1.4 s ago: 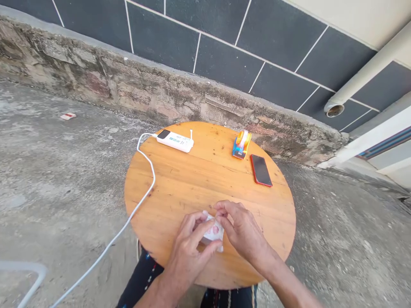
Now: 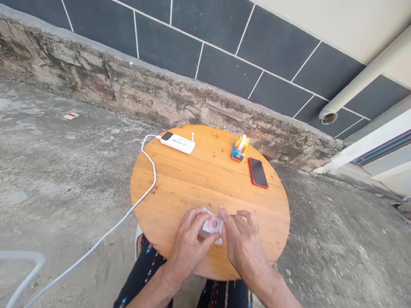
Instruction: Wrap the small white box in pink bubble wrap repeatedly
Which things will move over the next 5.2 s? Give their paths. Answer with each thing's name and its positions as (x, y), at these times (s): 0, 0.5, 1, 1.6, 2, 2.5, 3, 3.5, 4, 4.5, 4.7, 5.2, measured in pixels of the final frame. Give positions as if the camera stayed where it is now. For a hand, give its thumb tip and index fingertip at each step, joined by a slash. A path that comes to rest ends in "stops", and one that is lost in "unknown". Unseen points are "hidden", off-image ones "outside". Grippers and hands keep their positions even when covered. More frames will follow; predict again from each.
small white box with red logo: (211, 226) (211, 226) (211, 226) (212, 227) (213, 224) (224, 207) stops
pink bubble wrap sheet: (211, 228) (211, 228) (211, 227) (211, 229) (213, 226) (224, 209) stops
left hand: (213, 231)/(213, 220) (213, 230)/(214, 220) (213, 231)/(213, 220) (211, 231)/(213, 218) (206, 230)/(207, 219) (214, 216)/(214, 210) (213, 215)/(213, 208) (221, 217)/(215, 199) (208, 202)/(206, 189) (215, 196)/(216, 189) (211, 198)/(210, 187) (218, 203)/(216, 192)
right hand: (231, 227)/(218, 208) (227, 231)/(213, 211) (223, 212)/(216, 200) (227, 242)/(232, 217) (220, 237)/(228, 213) (238, 223)/(233, 219) (236, 224)/(230, 217) (221, 224)/(232, 204) (240, 217)/(244, 202) (234, 205)/(233, 191) (254, 213)/(248, 197) (238, 210)/(236, 196)

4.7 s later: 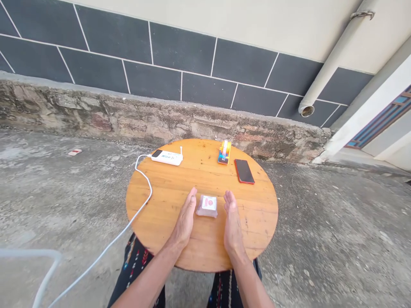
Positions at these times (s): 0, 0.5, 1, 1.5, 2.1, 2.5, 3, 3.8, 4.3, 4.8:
left hand: (193, 197)/(195, 189) (201, 201)/(201, 194) (199, 204)/(201, 195) (201, 208)/(205, 197) (201, 207)/(203, 197) (202, 210)/(202, 198) (204, 209)/(206, 193) (204, 211)/(210, 198) (204, 209)/(202, 192) (198, 209)/(200, 197)
right hand: (232, 204)/(229, 193) (218, 204)/(220, 194) (223, 204)/(220, 194) (213, 204)/(209, 195) (220, 203)/(217, 192) (224, 205)/(220, 196) (221, 207)/(216, 195) (218, 206)/(212, 196) (223, 206)/(221, 195) (225, 208)/(221, 203)

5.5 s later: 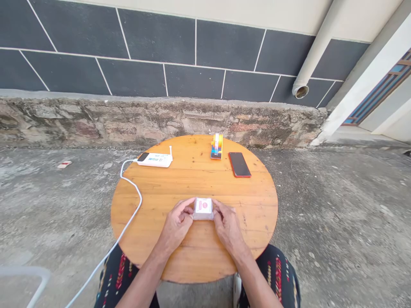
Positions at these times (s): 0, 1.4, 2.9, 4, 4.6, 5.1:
right hand: (217, 212)/(210, 201) (207, 213)/(204, 198) (221, 207)/(220, 198) (215, 211)/(209, 204) (216, 211)/(209, 203) (218, 210)/(213, 202)

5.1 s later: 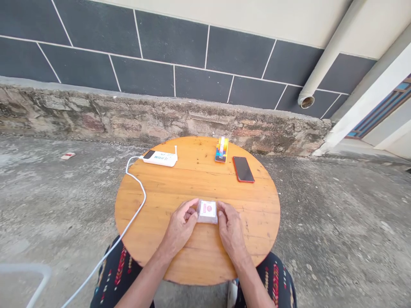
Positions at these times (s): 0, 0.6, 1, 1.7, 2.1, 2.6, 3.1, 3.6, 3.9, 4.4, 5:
small white box with red logo: (207, 211) (208, 211) (208, 212) (207, 216) (206, 216) (204, 216) (204, 217) (203, 222) (202, 221) (202, 225) (201, 226)
left hand: (196, 213)/(199, 200) (200, 213)/(202, 206) (200, 214)/(202, 207) (200, 214)/(201, 212) (199, 214)/(201, 212) (199, 214)/(201, 212) (198, 215)/(200, 212) (200, 222)/(199, 219) (202, 226)/(201, 205) (203, 227)/(205, 215) (204, 234)/(206, 221)
right hand: (222, 213)/(217, 204) (220, 212)/(214, 209) (220, 213)/(213, 207) (219, 213)/(214, 213) (216, 212)/(214, 208) (210, 207)/(205, 209) (211, 204)/(209, 210) (212, 199)/(212, 207) (214, 195)/(213, 202) (219, 184)/(218, 191) (224, 173)/(223, 178)

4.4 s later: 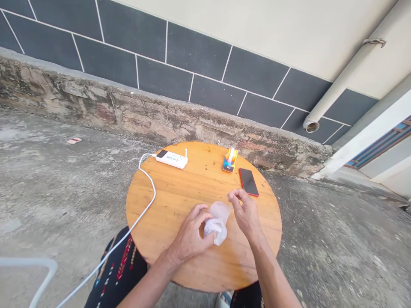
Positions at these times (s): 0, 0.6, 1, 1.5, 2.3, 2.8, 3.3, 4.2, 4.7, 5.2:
small white box with red logo: (215, 230) (214, 231) (214, 229) (214, 228) (214, 224) (228, 226) stops
pink bubble wrap sheet: (217, 223) (218, 219) (219, 217) (220, 218) (217, 215) (226, 219) (224, 220) (219, 208) (217, 208) (227, 227)
left hand: (211, 233)/(215, 221) (212, 240)/(216, 227) (212, 236)/(215, 228) (213, 232)/(212, 232) (214, 228)/(211, 229) (209, 221)/(208, 224) (201, 214)/(202, 218) (200, 199)/(199, 203) (200, 197)/(200, 203) (210, 219)/(212, 213)
right hand: (232, 194)/(230, 200) (236, 184)/(234, 189) (234, 181)/(234, 186) (233, 178)/(231, 183) (220, 206)/(221, 196) (241, 217)/(240, 210) (242, 219)/(243, 209) (246, 208)/(245, 200) (229, 217)/(227, 219) (227, 274)/(220, 273)

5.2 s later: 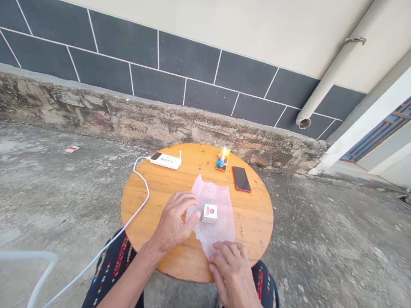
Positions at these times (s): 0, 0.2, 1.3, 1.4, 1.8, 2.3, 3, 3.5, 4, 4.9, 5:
small white box with red logo: (210, 213) (210, 213) (215, 212) (230, 211) (251, 217) stops
pink bubble wrap sheet: (213, 217) (214, 219) (205, 222) stops
left hand: (198, 212)/(201, 207) (208, 234)/(207, 239) (193, 236)/(195, 242) (193, 236)/(195, 242) (193, 235)/(194, 241) (193, 232)/(195, 236) (193, 234)/(199, 230) stops
right hand: (216, 264)/(210, 264) (217, 266)/(210, 264) (220, 219)/(220, 204) (232, 217)/(234, 204) (250, 224)/(251, 213) (218, 237)/(212, 226) (220, 226)/(213, 216) (219, 213)/(214, 209) (218, 212)/(210, 209) (221, 194)/(219, 191) (220, 195)/(219, 192)

